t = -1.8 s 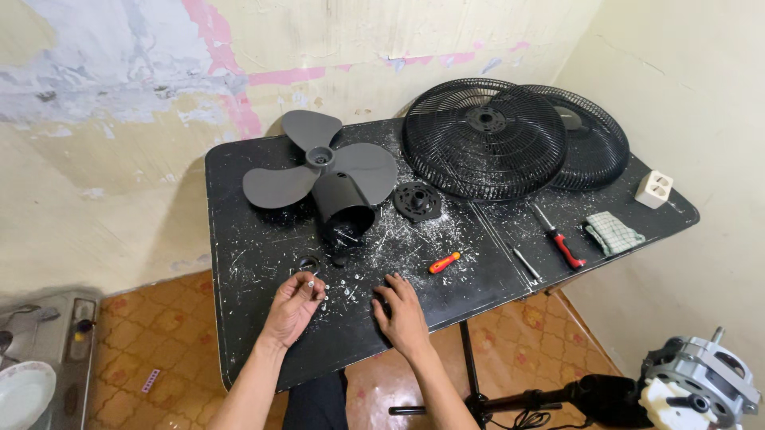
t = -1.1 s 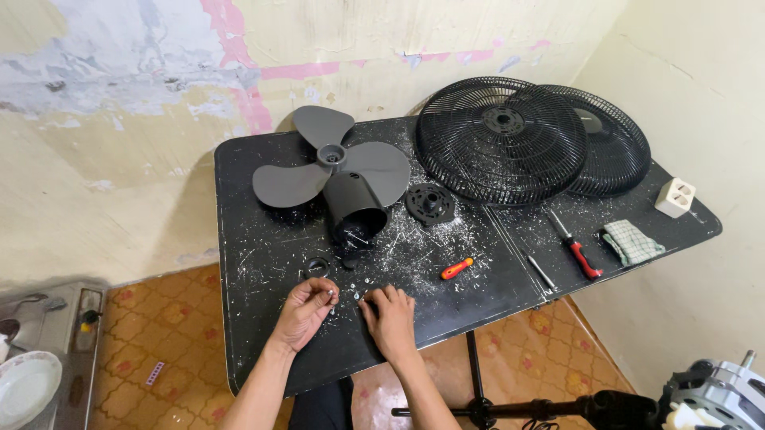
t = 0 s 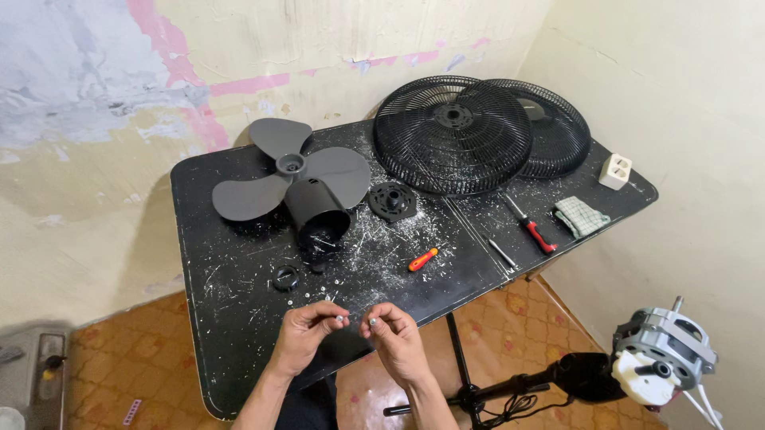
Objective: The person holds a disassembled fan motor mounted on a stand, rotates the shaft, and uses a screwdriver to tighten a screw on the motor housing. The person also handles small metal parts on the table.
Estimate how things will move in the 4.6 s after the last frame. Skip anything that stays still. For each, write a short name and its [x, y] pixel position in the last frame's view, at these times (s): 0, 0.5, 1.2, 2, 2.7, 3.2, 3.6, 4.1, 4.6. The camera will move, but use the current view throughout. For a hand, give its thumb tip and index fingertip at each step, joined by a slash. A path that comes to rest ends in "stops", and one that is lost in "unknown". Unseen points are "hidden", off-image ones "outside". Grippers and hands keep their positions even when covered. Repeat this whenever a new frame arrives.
small silver screw: [341, 319] [389, 358] [407, 372] hidden hidden hidden hidden hidden hidden
small silver screw: [373, 321] [406, 355] [419, 363] hidden hidden hidden hidden hidden hidden
small silver screw: hidden hidden hidden hidden hidden [295, 307] [306, 311] [366, 344] [378, 367]
small silver screw: hidden hidden hidden hidden hidden hidden [331, 307] [392, 336] [407, 365]
left hand: [340, 321]/[346, 314] [393, 360]/[388, 349] [417, 378]/[402, 365] [322, 327]/[324, 316] [302, 327]/[305, 318] [288, 310]/[293, 304] [305, 314]/[309, 311] [361, 346]/[365, 345] [375, 365]/[380, 366]
right hand: [374, 320]/[371, 320] [408, 351]/[404, 351] [420, 362]/[416, 361] [359, 304]/[363, 302] [341, 317]/[344, 304] [322, 332]/[315, 327] [337, 313]/[338, 308] [395, 343]/[392, 327] [412, 363]/[406, 358]

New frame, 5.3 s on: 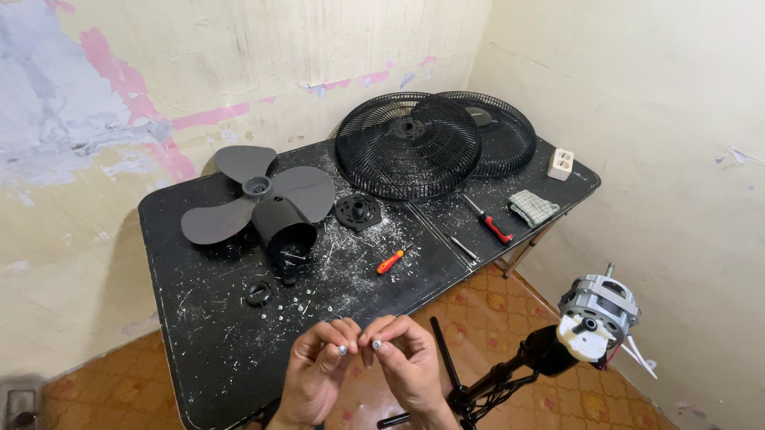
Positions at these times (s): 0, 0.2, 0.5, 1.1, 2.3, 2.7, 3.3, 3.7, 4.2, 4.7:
orange-red screwdriver: [391, 262] [391, 262] [391, 262] [391, 262] [391, 262] [408, 236] [461, 308] [579, 405] outside outside
small silver screw: [342, 349] [305, 310] hidden hidden hidden hidden hidden hidden hidden hidden
small silver screw: [377, 344] [377, 333] [375, 320] [394, 320] hidden hidden hidden [496, 332] [590, 424] [586, 426]
left hand: [333, 352]/[343, 354] [300, 314]/[302, 306] [277, 324]/[275, 317] [300, 326]/[298, 308] [353, 299]/[360, 294] [357, 297]/[365, 291] [362, 299]/[368, 294] [492, 337]/[496, 328] [580, 424]/[583, 411] [576, 426]/[581, 419]
right hand: [381, 345]/[380, 341] [381, 338]/[387, 334] [378, 324]/[379, 317] [395, 321]/[394, 315] [404, 264]/[387, 245] [416, 252]/[414, 243] [454, 303]/[448, 302] [558, 389]/[554, 384] outside outside

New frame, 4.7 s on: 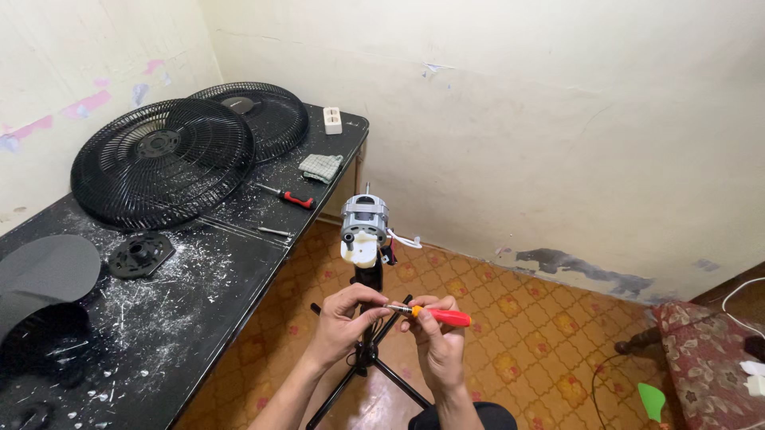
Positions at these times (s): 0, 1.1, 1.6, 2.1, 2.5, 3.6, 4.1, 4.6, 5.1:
orange-red screwdriver: [435, 314] [401, 300] [395, 280] [349, 294] [351, 281] [445, 214] [392, 215] [394, 219] [390, 224]
silver fan motor on a black stand: [363, 225] [363, 225] [363, 225] [363, 225] [371, 216] [377, 211] [375, 211] [375, 212] [370, 215]
left hand: [384, 312]/[384, 304] [339, 273]/[340, 260] [339, 244]/[345, 235] [349, 233]/[350, 225] [353, 229]/[358, 223] [359, 225]/[363, 219] [359, 224]/[364, 220] [355, 225]/[364, 221] [363, 231]/[361, 214]
right hand: [426, 312]/[428, 310] [386, 298]/[396, 292] [382, 277]/[392, 272] [338, 292]/[349, 288] [338, 281]/[348, 277] [411, 225]/[422, 208] [369, 258]/[380, 192] [364, 262]/[376, 195] [358, 267]/[372, 198]

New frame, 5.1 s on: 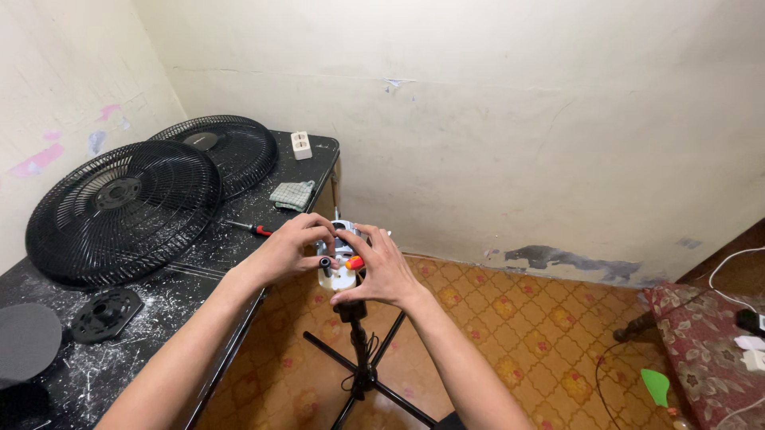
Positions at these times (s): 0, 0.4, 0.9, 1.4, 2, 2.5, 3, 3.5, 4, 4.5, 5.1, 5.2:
orange-red screwdriver: [354, 263] [353, 268] [362, 256] [362, 250] [366, 253] [365, 256] [361, 264] [361, 267] [377, 276] [412, 271] [395, 286] [391, 292]
left hand: [333, 267]/[330, 249] [338, 271]/[338, 235] [337, 269]/[337, 231] [335, 266]/[334, 235] [337, 263]/[337, 233] [332, 274]/[345, 227] stops
right hand: [333, 305]/[339, 230] [333, 308]/[338, 235] [343, 287]/[341, 235] [338, 268]/[338, 236] [343, 267]/[340, 236] [341, 271]/[338, 237] [342, 264]/[351, 247] [344, 255]/[351, 252] [358, 260]/[362, 263] [434, 254]/[412, 255] [392, 288]/[395, 280] [384, 292]/[390, 283]

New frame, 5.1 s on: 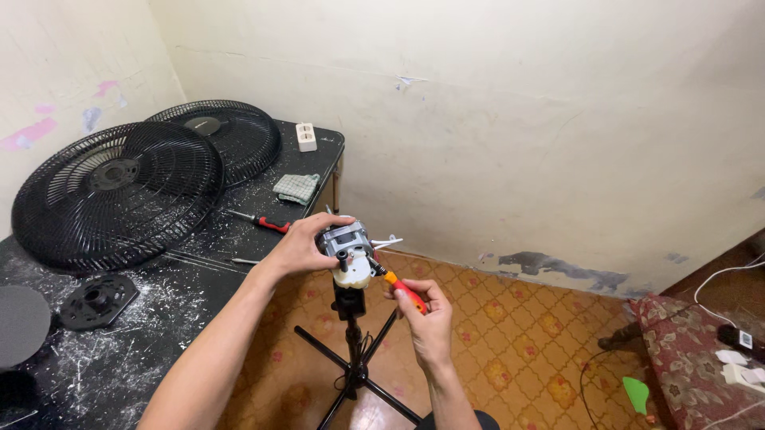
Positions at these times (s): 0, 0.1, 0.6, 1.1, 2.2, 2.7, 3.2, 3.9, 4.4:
orange-red screwdriver: [403, 289] [398, 295] [383, 288] [378, 283] [379, 274] [389, 243] [404, 229] [404, 228] [397, 239]
silver fan motor on a black stand: [347, 244] [347, 243] [345, 242] [345, 241] [347, 234] [343, 221] stops
left hand: [344, 261]/[352, 220] [344, 261]/[351, 221] [343, 261]/[350, 220] [340, 258]/[348, 218] [345, 252]/[347, 211] [350, 234]/[336, 202] [359, 228]/[338, 198] stops
right hand: [400, 291]/[402, 283] [391, 295]/[398, 286] [377, 292]/[385, 283] [375, 299]/[383, 281] [380, 282]/[383, 263] [396, 252]/[400, 240] [423, 226]/[419, 210] [419, 226]/[421, 212] [401, 250]/[407, 232]

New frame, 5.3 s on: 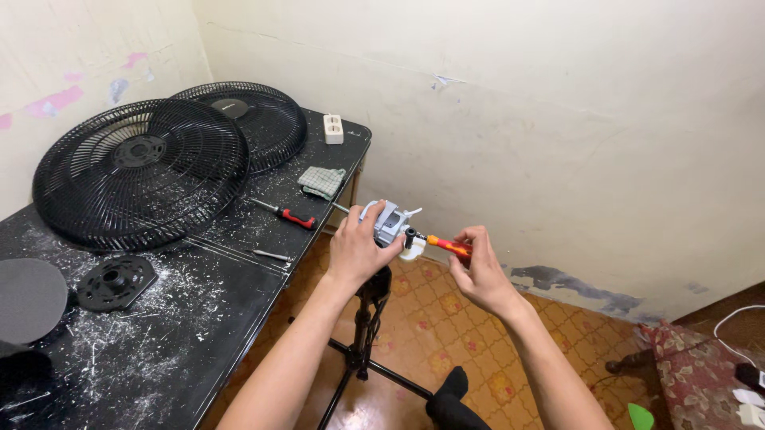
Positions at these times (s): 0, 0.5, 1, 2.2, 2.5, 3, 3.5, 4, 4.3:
left hand: [401, 238]/[382, 203] [401, 240]/[381, 205] [402, 239]/[382, 204] [404, 243]/[407, 215] [404, 243]/[405, 216] [389, 260]/[417, 214] [393, 282]/[411, 216] [397, 261]/[402, 209] [395, 261]/[403, 210]
right hand: [451, 257]/[460, 236] [462, 246]/[459, 233] [450, 262]/[452, 248] [445, 264]/[451, 242] [445, 259]/[441, 243] [440, 258]/[446, 248] [442, 255]/[443, 240] [437, 245]/[439, 240] [439, 255]/[446, 243]

